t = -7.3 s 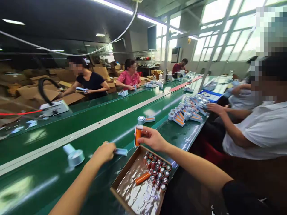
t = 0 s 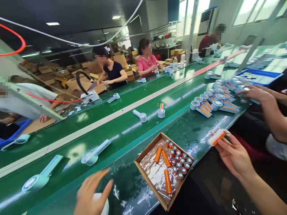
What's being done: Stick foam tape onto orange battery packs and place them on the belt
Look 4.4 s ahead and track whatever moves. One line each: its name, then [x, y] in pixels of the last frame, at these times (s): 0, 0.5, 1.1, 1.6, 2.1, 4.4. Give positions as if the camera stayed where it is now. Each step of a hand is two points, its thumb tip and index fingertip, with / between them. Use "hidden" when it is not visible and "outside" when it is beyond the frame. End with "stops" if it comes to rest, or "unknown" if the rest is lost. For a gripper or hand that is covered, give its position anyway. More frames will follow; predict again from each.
white foam tape roll: [100, 205] [100, 205] [100, 205] hidden hidden outside
light blue fan housing: [140, 116] [156, 115] [161, 120] [162, 116] [160, 114] [163, 116]
orange battery pack: [218, 138] [192, 126] [169, 116] [165, 118] hidden [168, 116]
orange battery pack: [168, 181] [168, 181] [168, 181] [168, 181] hidden [173, 191]
left hand: [112, 178]/[112, 170] [166, 117]/[162, 117] [162, 125]/[160, 123] [163, 117]/[160, 115] [160, 112]/[157, 112] outside

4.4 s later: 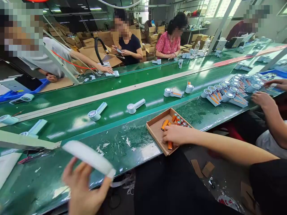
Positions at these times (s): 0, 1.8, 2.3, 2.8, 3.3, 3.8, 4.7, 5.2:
white foam tape roll: [89, 158] [99, 163] [99, 163] [99, 163] [99, 163] [99, 163] [113, 160] [133, 143]
light blue fan housing: [135, 106] [135, 106] [162, 108] [159, 109] [156, 103] [156, 98] [165, 95] [165, 95]
orange battery pack: [170, 144] [189, 116] [176, 109] [166, 104] [159, 100] [171, 90] stops
orange battery pack: [165, 125] [165, 125] [165, 125] [165, 125] [165, 125] [165, 125] [156, 138] [159, 128]
left hand: [106, 173]/[100, 163] [129, 114]/[129, 112] [161, 111]/[161, 111] [153, 110]/[155, 111] [157, 100]/[155, 101] [156, 98]/[155, 93] [115, 171]/[118, 162] [141, 156]/[143, 145]
right hand: [171, 141]/[168, 143] [192, 118]/[193, 111] unknown

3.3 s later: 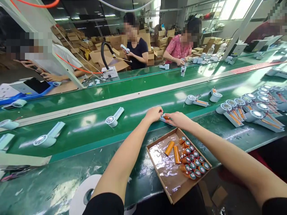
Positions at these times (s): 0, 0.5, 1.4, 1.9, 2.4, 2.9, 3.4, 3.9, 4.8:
white foam tape roll: [88, 196] [88, 196] [99, 214] [128, 193] [98, 197] [92, 197] [92, 197] [92, 197] [94, 203]
light blue fan housing: [162, 118] [163, 112] [175, 112] stops
light blue fan housing: [114, 118] [114, 118] [114, 118] [114, 118] [114, 118] [151, 117] [155, 122] [155, 121] [153, 129]
orange battery pack: [166, 117] [186, 111] stops
orange battery pack: [170, 148] [170, 148] [161, 197] [167, 175] [232, 135] [225, 139] [158, 118] [160, 116] [167, 111]
left hand: [164, 113]/[162, 113] [163, 111]/[162, 105] outside [137, 210]/[141, 198] [100, 185]/[99, 178] [147, 121]/[146, 119] [156, 115]/[151, 117] [159, 113]/[155, 114] outside/[96, 209]
right hand: [166, 121]/[164, 117] [169, 130]/[167, 128] outside/[156, 190] [161, 181]/[159, 165] [233, 134]/[229, 117] [220, 144]/[221, 127] [158, 121]/[155, 115] [159, 125]/[159, 121] outside

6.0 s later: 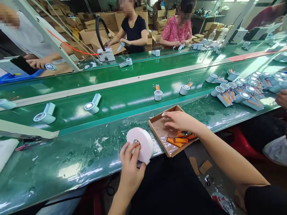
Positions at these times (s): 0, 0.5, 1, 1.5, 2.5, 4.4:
white foam tape roll: [139, 145] [138, 145] [139, 141] [145, 144] [108, 152] [103, 147]
light blue fan housing: [93, 105] [93, 105] [93, 105] [93, 105] [142, 99] [147, 93]
orange battery pack: hidden [166, 122] [158, 127] [171, 123] [200, 110] [146, 87]
left hand: [139, 159]/[140, 147] [136, 157]/[140, 147] [144, 154]/[145, 141] [154, 154]/[148, 140] [141, 103]/[140, 101] [114, 153]/[113, 144]
right hand: [167, 123]/[164, 118] [166, 120]/[163, 115] [162, 129]/[164, 117] [175, 121]/[177, 112] [200, 113]/[206, 103] [126, 192]/[128, 191]

